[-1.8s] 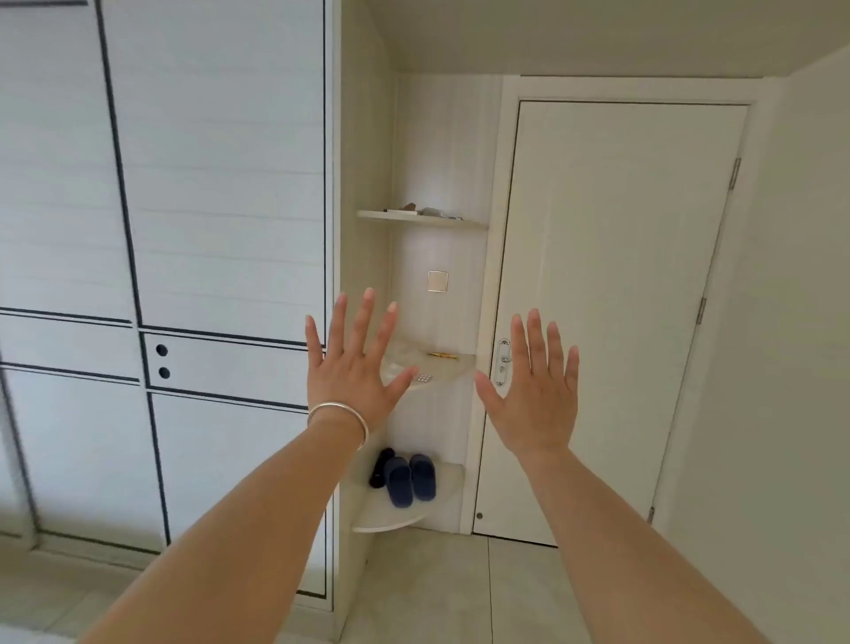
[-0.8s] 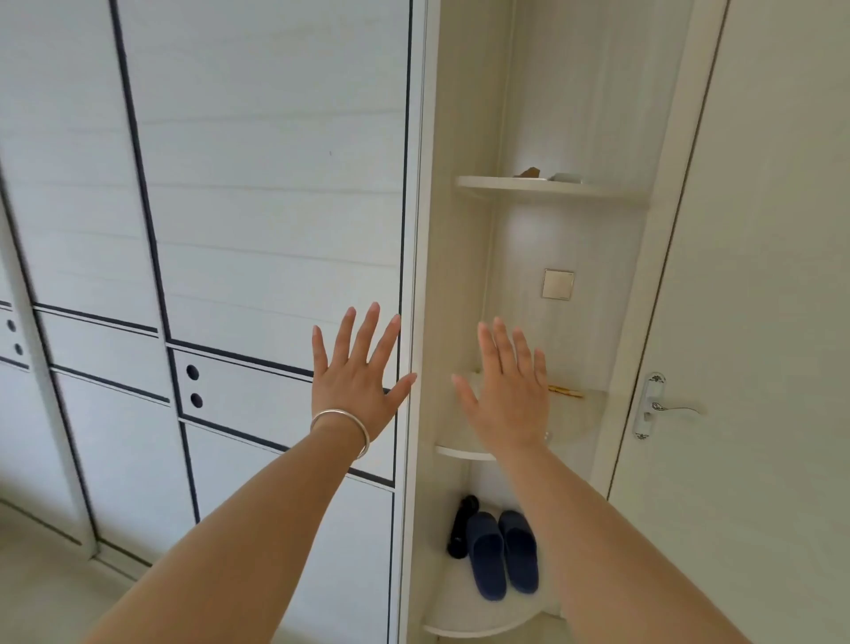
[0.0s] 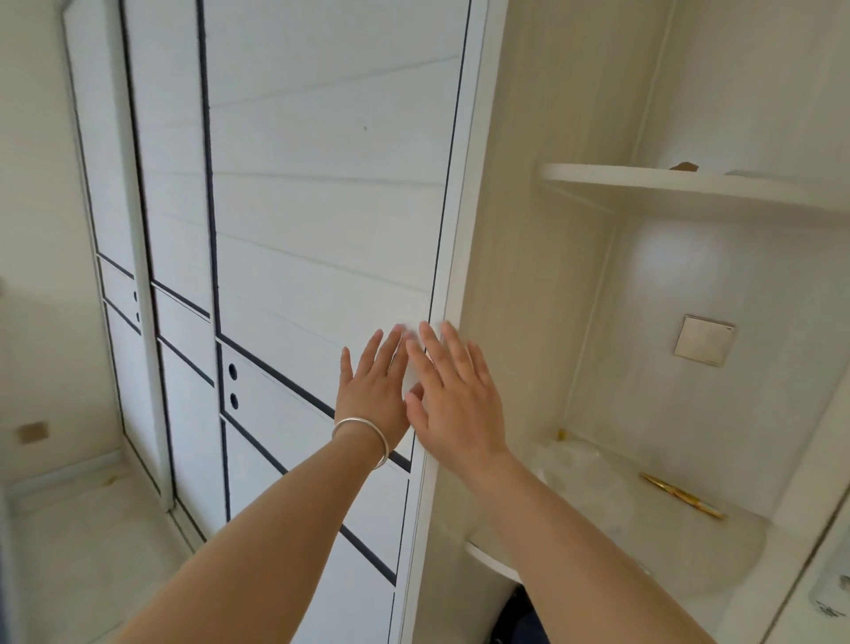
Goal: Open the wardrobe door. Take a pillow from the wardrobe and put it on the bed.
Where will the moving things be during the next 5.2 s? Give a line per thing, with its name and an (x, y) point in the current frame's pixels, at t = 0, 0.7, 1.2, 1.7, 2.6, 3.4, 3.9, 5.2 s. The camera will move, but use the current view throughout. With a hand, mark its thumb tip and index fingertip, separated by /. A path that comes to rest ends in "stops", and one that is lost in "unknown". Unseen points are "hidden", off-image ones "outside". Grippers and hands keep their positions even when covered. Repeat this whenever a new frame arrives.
white sliding wardrobe door with black trim: (323, 319) (318, 332) (290, 323) (252, 301) (205, 289) (195, 281) (195, 280) (246, 380)
blue quilted pillow with pale pink border: hidden hidden (379, 360) (379, 360) (379, 360) (379, 360) (379, 360) (405, 387)
left hand: (415, 381)/(407, 329) (422, 364)/(400, 317) (377, 340)/(349, 297) (307, 313)/(286, 277) (243, 281)/(223, 255) (230, 276)/(208, 249) (228, 275)/(207, 249) (371, 361)/(330, 390)
right hand: (414, 385)/(417, 336) (395, 382)/(388, 339) (346, 307)/(382, 282) (287, 286)/(314, 284) (226, 268)/(246, 271) (212, 262)/(234, 266) (212, 262)/(234, 265) (408, 368)/(417, 363)

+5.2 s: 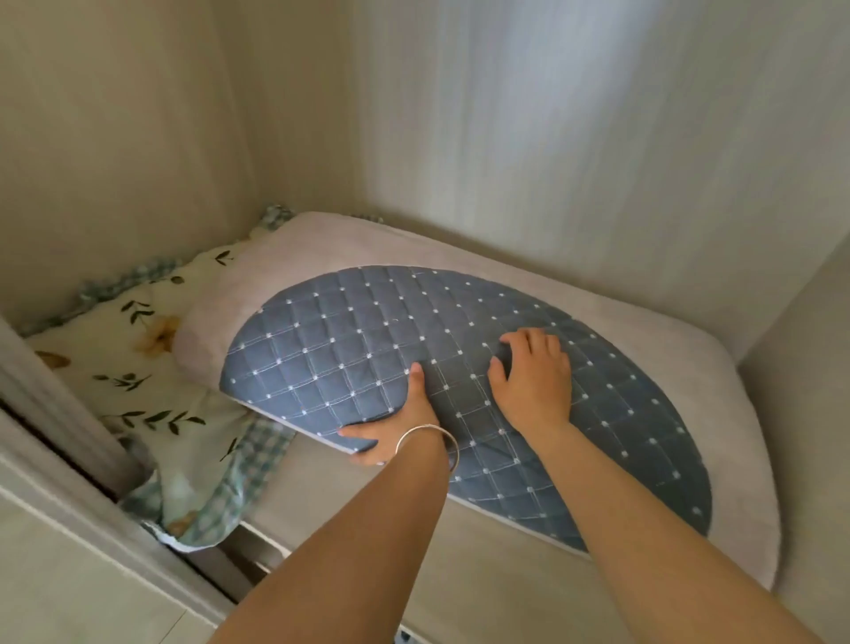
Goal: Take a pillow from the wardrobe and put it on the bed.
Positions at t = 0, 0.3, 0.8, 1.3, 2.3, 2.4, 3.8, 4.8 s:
blue quilted pillow with pale pink border: (478, 378) (476, 374) (462, 367) (467, 358) (438, 355) (425, 368) hidden outside
left hand: (414, 360)/(340, 432) (414, 366)/(336, 430) (408, 367)/(334, 433) (404, 361)/(333, 425) (227, 278)/outside unknown
right hand: (497, 357)/(506, 339) (479, 331)/(502, 301) (457, 279)/(493, 270) (463, 242)/(495, 252) (825, 65)/(690, 217) outside/(712, 240) unknown

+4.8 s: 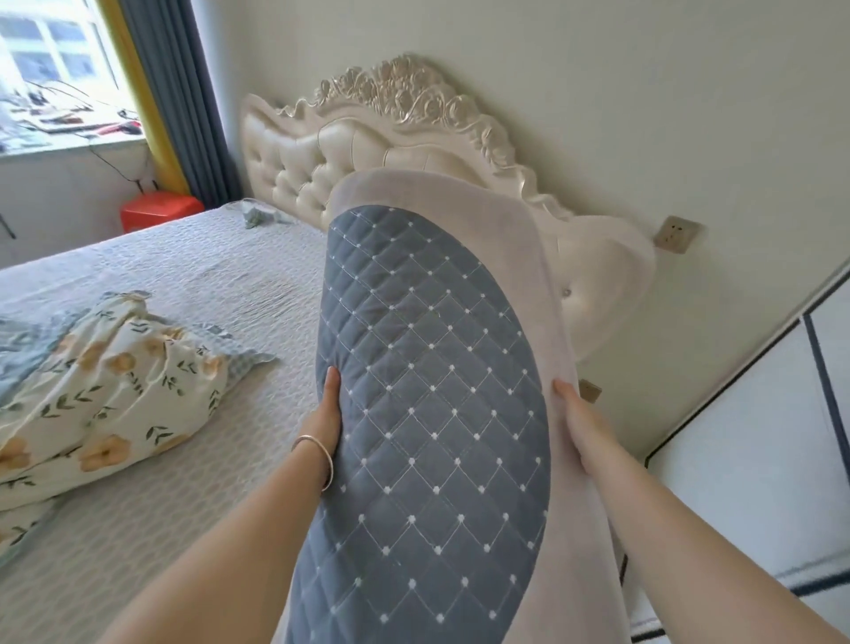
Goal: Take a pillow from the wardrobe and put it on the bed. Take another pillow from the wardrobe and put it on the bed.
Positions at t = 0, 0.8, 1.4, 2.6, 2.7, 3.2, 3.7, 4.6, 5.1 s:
blue quilted pillow with pale pink border: (449, 425) (452, 241) (438, 268) (426, 275) (424, 268) (424, 268) hidden hidden hidden
left hand: (331, 357)/(352, 403) (366, 244)/(370, 275) (378, 278)/(360, 305) (417, 312)/(393, 324) (419, 309)/(401, 317) (366, 317)/(354, 318) (269, 606)/outside unknown
right hand: (557, 375)/(561, 405) (496, 242)/(494, 265) (447, 257)/(451, 270) (441, 299)/(440, 294) (437, 302)/(434, 305) (376, 296)/(376, 307) (266, 541)/(238, 550) unknown

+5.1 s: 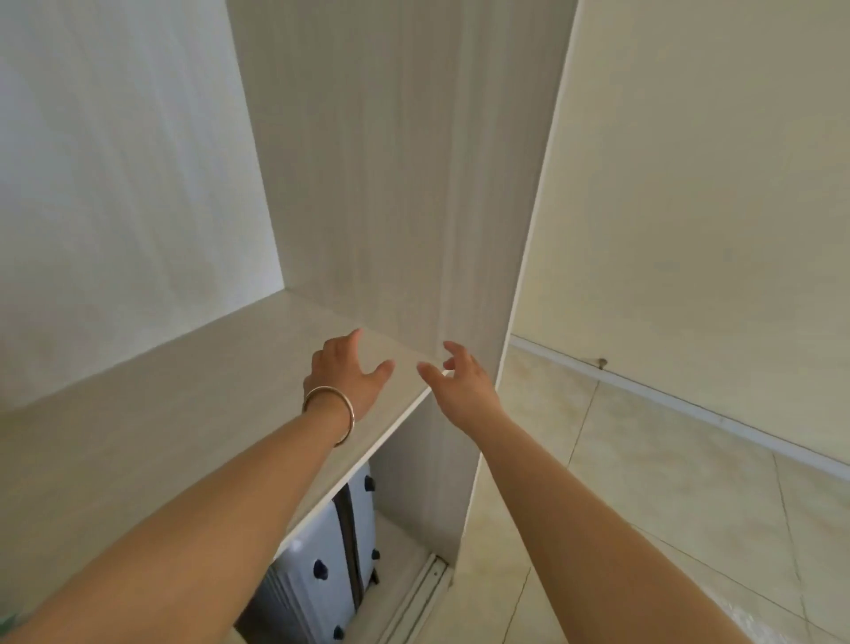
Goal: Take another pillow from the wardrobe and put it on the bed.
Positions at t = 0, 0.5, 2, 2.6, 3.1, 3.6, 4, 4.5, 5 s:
floral pillow with gingham ruffle: outside outside outside outside (157, 434) (157, 439) (151, 437) (308, 329) (478, 308)
left hand: (391, 356)/(355, 327) (195, 333)/(141, 325) outside outside outside (12, 451)/outside outside (121, 363)/(36, 436) (277, 380)/(186, 448)
right hand: (421, 357)/(444, 338) (234, 328)/(243, 313) outside (43, 479)/(43, 461) (206, 380)/(199, 378) (162, 366)/(203, 380) (138, 386)/(164, 398) (230, 285)/(229, 307) (332, 261)/(306, 302)

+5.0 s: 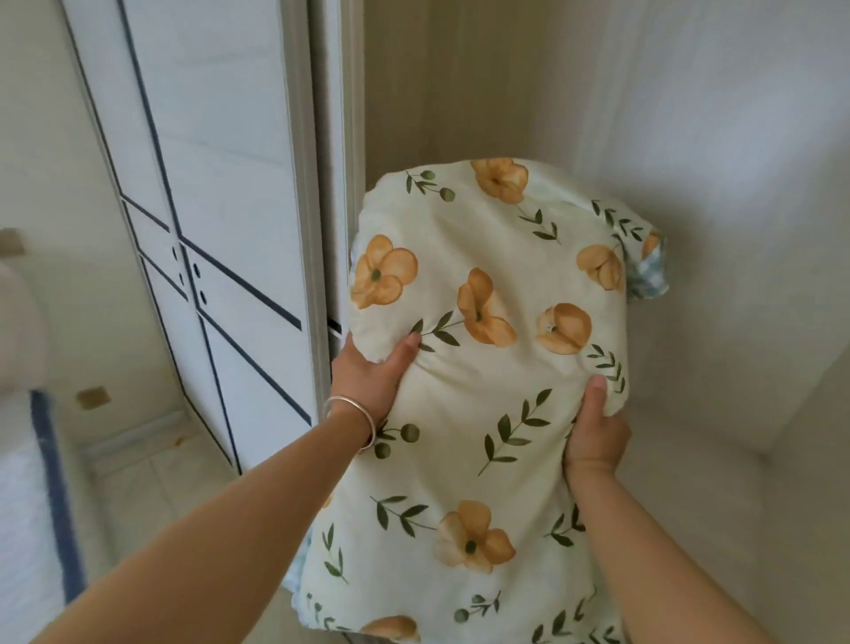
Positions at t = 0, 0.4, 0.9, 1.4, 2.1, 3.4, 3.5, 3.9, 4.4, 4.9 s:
floral pillow with gingham ruffle: (478, 418) (305, 416) (19, 486) outside outside outside outside outside outside outside
left hand: (414, 333)/(385, 321) (182, 361)/(187, 350) outside outside outside outside outside outside outside outside
right hand: (596, 366)/(577, 386) (414, 379)/(409, 384) (130, 373)/(141, 398) (42, 312)/(50, 336) outside outside outside outside outside outside

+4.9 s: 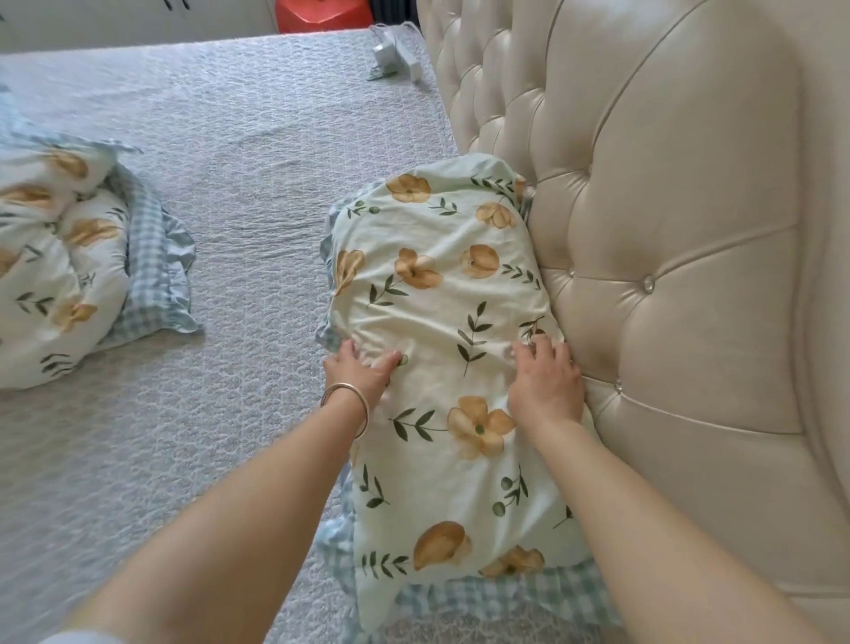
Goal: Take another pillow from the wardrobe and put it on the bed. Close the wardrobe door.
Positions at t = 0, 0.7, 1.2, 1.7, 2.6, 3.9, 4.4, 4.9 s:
floral pillow with gingham ruffle: (445, 378) (378, 487) (378, 487) hidden hidden hidden hidden hidden
left hand: (401, 350)/(354, 340) (64, 548)/(84, 532) unknown
right hand: (528, 374)/(519, 341) (214, 520)/(221, 471) outside unknown

